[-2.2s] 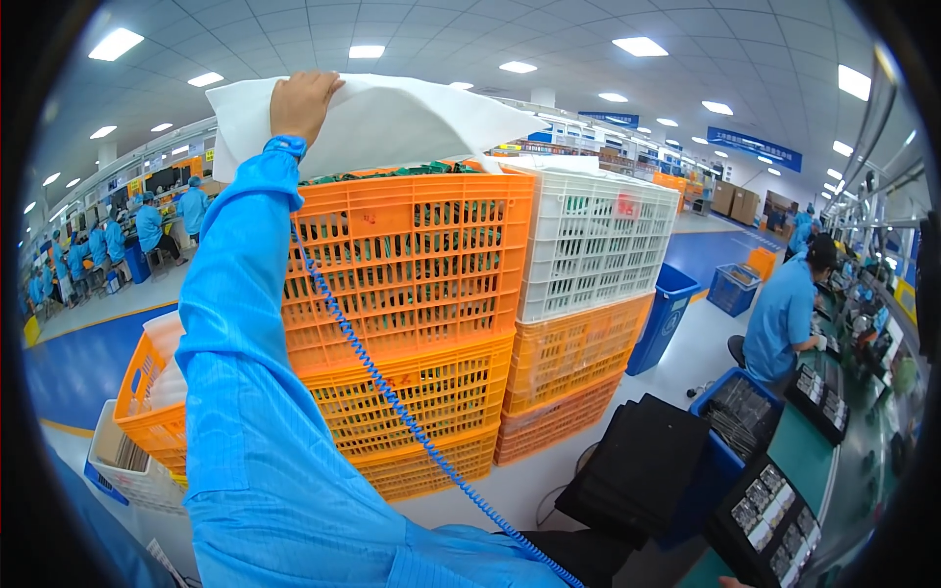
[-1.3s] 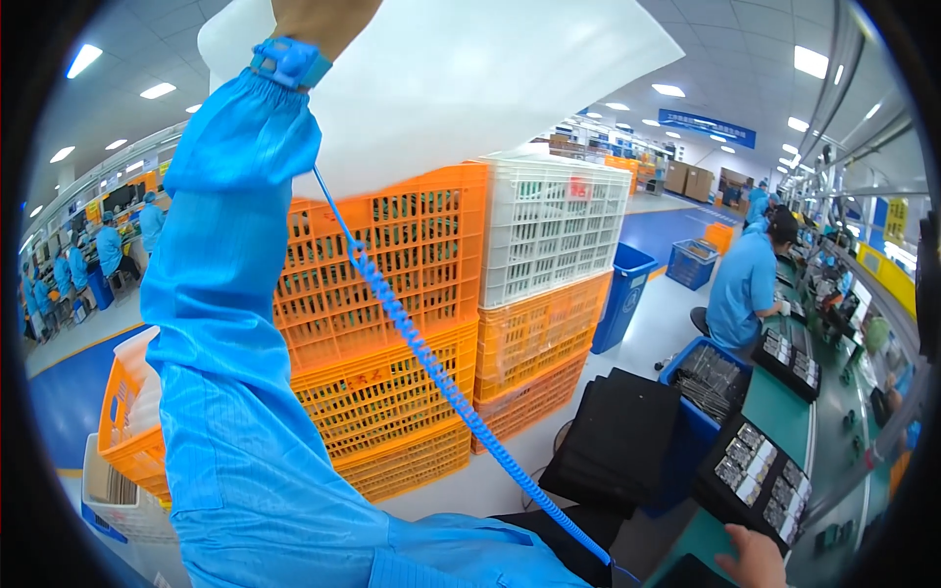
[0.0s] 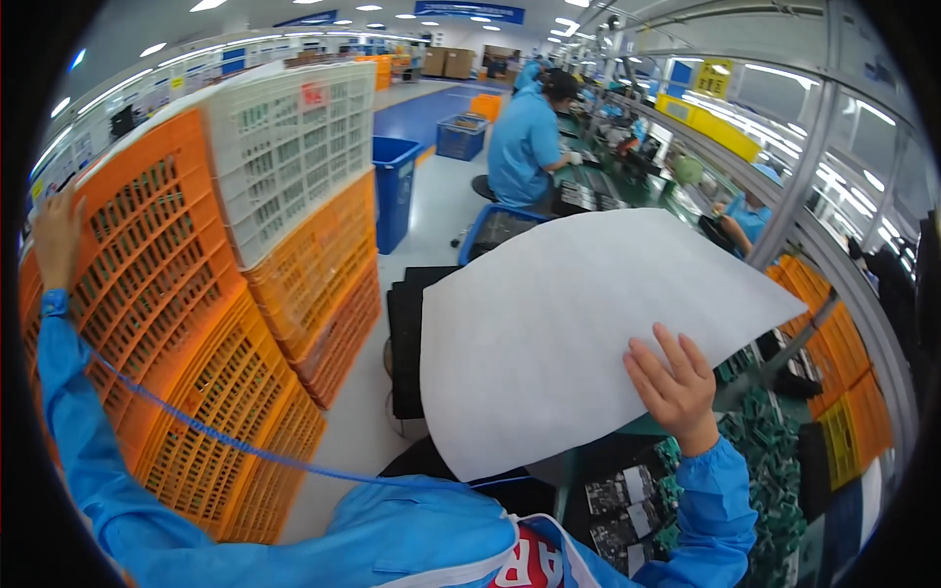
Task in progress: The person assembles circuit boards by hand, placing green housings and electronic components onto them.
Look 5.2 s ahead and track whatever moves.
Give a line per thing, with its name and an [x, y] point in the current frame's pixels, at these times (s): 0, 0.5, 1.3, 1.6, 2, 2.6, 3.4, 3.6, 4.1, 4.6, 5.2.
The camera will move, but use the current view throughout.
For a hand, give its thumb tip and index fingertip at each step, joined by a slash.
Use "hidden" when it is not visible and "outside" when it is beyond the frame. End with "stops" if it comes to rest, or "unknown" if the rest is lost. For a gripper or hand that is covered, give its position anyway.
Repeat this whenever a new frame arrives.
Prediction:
white foam sheet: [581, 331] [714, 389] [804, 494] [799, 482] [799, 468] [782, 481] [783, 421] [783, 421] [783, 421] [783, 421] [772, 503]
bunch of green housings: hidden hidden [747, 380] [747, 380] [747, 380] [747, 380] [739, 394] [736, 400] [756, 365] [809, 470] [775, 494]
right hand: [641, 363]/[630, 357] [678, 485]/[679, 465] outside/[788, 555] [746, 563]/[762, 539] [783, 536]/[799, 528] [762, 537]/[777, 535] [741, 406]/[755, 387] [730, 412]/[748, 396] [753, 377]/[762, 367] [804, 495]/[816, 475] outside/[747, 572]

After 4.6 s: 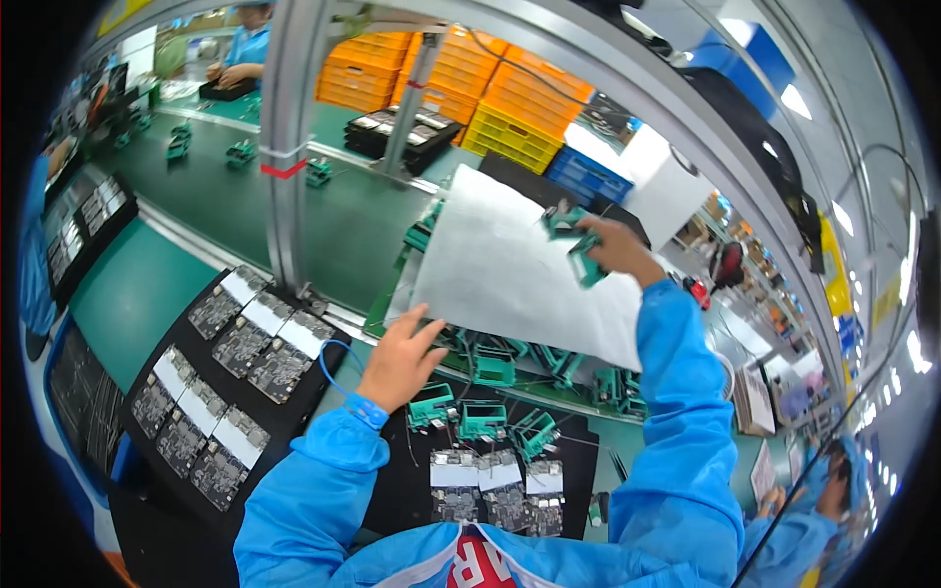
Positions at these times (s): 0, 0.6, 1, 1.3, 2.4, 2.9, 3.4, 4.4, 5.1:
white foam sheet: [522, 272] [554, 291] [555, 289] [532, 292] stops
bunch of green housings: [575, 243] [552, 284] stops
small black tool: [601, 509] [601, 509] [601, 509] [601, 509] [597, 502] [550, 523] [544, 522] [578, 476] [543, 468]
green plastic housing: [534, 435] [534, 435] [534, 435] [534, 435] [531, 428] [551, 436] [548, 439] [557, 438] [559, 441]
left hand: [440, 353]/[437, 325] [390, 306]/[387, 285] [411, 319]/[414, 287] outside [531, 444]/[519, 413] [544, 453]/[556, 413] [539, 460]/[553, 414] [539, 460]/[561, 400] [523, 456]/[566, 406]
right hand: [581, 253]/[571, 226] [599, 372]/[598, 337] [608, 387]/[614, 359] [593, 468]/[599, 449] [591, 512]/[602, 502] [540, 529]/[542, 512] [533, 529]/[534, 509] [567, 483]/[569, 469] [554, 473]/[551, 465]

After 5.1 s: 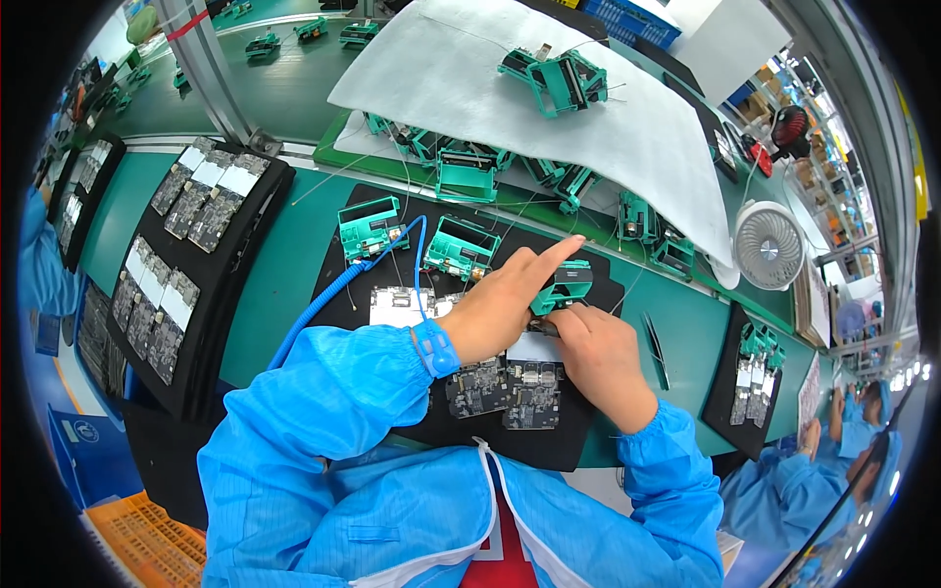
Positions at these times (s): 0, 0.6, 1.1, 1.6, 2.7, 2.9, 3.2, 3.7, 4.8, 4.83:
small black tool: [544, 326] [552, 332] [543, 382] [481, 351] [480, 396] [481, 396] [481, 396] [493, 326] [473, 309] [473, 308]
green plastic housing: [460, 250] [460, 250] [467, 255] [483, 254] [481, 258] [481, 259] [484, 263] [489, 270] [468, 259] [468, 259]
circuit board with white label: [534, 379] [534, 379] [526, 379] [486, 425] stops
circuit board with white label: [478, 384] [478, 384] [478, 384] [478, 384] [467, 357] [468, 358] [467, 358] [425, 380] stops
left hand: [519, 307]/[575, 236] [537, 315]/[582, 253] [468, 255]/[480, 198] [485, 273]/[488, 204] [474, 296]/[480, 231] [475, 296]/[481, 231] [476, 301]/[485, 236] [466, 297]/[493, 242] [347, 223]/[350, 178] [346, 223]/[348, 180]
right hand: [559, 336]/[554, 323] [567, 342]/[562, 327] [545, 378]/[544, 364] [481, 356]/[491, 332] [483, 408]/[486, 385] [483, 408]/[486, 384] [483, 405]/[486, 387] [499, 335]/[496, 316] [491, 310]/[493, 295] [491, 310]/[492, 295]

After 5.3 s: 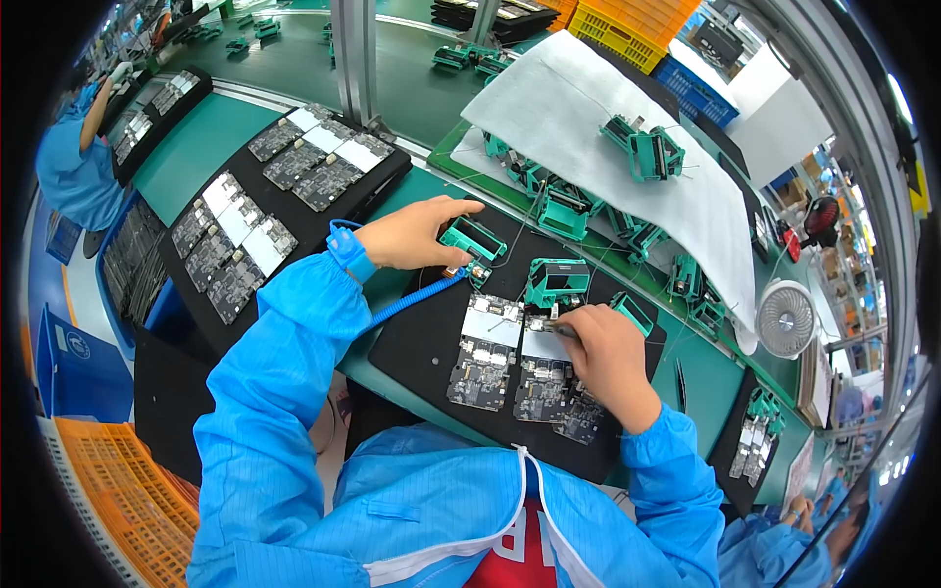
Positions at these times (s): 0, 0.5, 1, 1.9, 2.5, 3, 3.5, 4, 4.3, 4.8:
small black tool: [565, 329] [498, 389] [500, 404] [498, 400] [499, 403] [506, 368] [494, 332] hidden hidden hidden
green plastic housing: [472, 247] [477, 170] [502, 268] [501, 277] [507, 286] [510, 291] [508, 288] [523, 291] [542, 286] [543, 274]
circuit board with white label: [485, 353] [481, 351] [486, 364] [485, 365] [482, 366] [484, 378] stops
left hand: [465, 261]/[482, 208] [479, 195]/[473, 146] [494, 301]/[500, 239] [493, 310]/[499, 250] [494, 313]/[509, 258] [496, 318]/[518, 260] [472, 309]/[516, 257] [492, 310]/[524, 265] [508, 308]/[537, 264] [524, 305]/[535, 235]
right hand: [559, 341]/[560, 328] [494, 395]/[493, 380] [499, 414]/[492, 396] [497, 411]/[491, 391] [498, 410]/[492, 391] [508, 379]/[498, 360] [507, 340]/[507, 332] [523, 343]/[511, 329] [531, 329]/[536, 320] [540, 332]/[539, 313]

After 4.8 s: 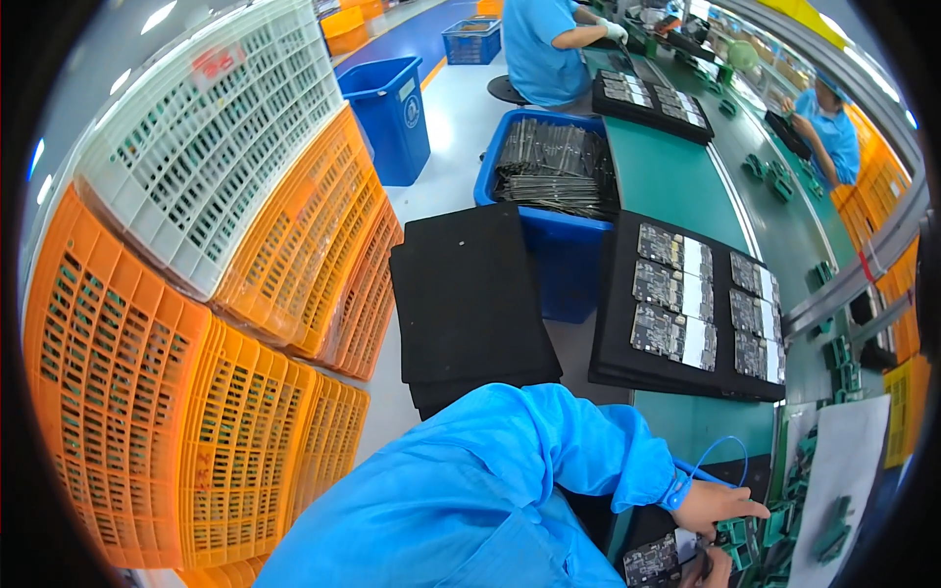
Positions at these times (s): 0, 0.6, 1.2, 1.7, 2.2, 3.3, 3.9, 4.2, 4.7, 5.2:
green plastic housing: hidden hidden [734, 545] [735, 581] outside hidden hidden hidden hidden hidden
green plastic housing: [738, 537] [738, 511] [731, 505] [729, 553] outside hidden hidden hidden hidden hidden
circuit board with white label: hidden hidden [665, 572] outside outside hidden hidden hidden hidden hidden
circuit board with white label: [659, 559] [659, 559] [676, 550] outside outside hidden hidden hidden hidden hidden
black foam mat: [691, 537] [691, 537] [674, 568] outside outside hidden hidden hidden hidden hidden
circuit board with white label: [673, 337] [673, 337] [673, 337] [673, 337] [673, 337] [673, 337] [678, 340] [670, 332] [695, 424] [711, 520]
circuit board with white label: [756, 316] [756, 316] [756, 316] [756, 316] [756, 316] [756, 316] [739, 312] [766, 316] [700, 558] [692, 569]
circuit board with white label: [759, 359] [759, 359] [759, 359] [759, 359] [759, 359] [759, 359] [733, 354] [744, 361] outside outside
left hand: [706, 537]/[763, 514] [719, 535]/[762, 483] [733, 454]/[761, 414] [737, 505]/[774, 479] outside [506, 263]/[542, 245] [638, 365]/[666, 338] [633, 350]/[659, 325] [666, 439]/[715, 389] [634, 554]/[682, 549]
right hand: [695, 560]/[709, 551] outside outside outside outside [746, 518]/[756, 499] [757, 324]/[768, 335] [782, 341]/[792, 348] [711, 551]/[711, 546] outside

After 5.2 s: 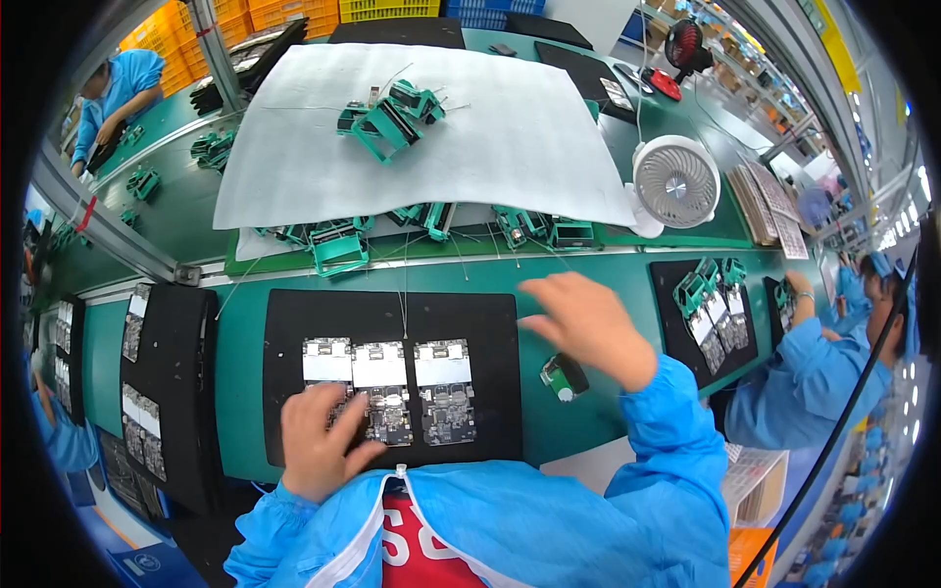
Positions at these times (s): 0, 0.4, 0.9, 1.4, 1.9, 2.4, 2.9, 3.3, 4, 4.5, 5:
circuit board with white label: [382, 392] [387, 374] stops
black tweezers: [586, 325] [583, 321] [464, 361] [456, 360] [409, 358] [395, 354] [368, 355] [350, 367] [477, 308] [548, 343] hidden
left hand: [379, 449]/[364, 401] [424, 439]/[426, 394] [454, 440]/[463, 396] [461, 440]/[465, 395] [411, 435]/[404, 384] [416, 435]/[407, 385] [388, 439]/[375, 402] [372, 440]/[361, 402] [369, 440]/[358, 405] [351, 410]/[340, 376] [345, 404]/[334, 371]
right hand: [529, 329]/[529, 296] [583, 329]/[592, 321] [473, 373]/[478, 366] [465, 378]/[462, 361] [417, 367]/[423, 359] [408, 370]/[402, 352] [378, 369]/[380, 358] [354, 378]/[351, 361] [488, 328]/[487, 304] [526, 318]/[527, 300] [248, 145]/[237, 135]

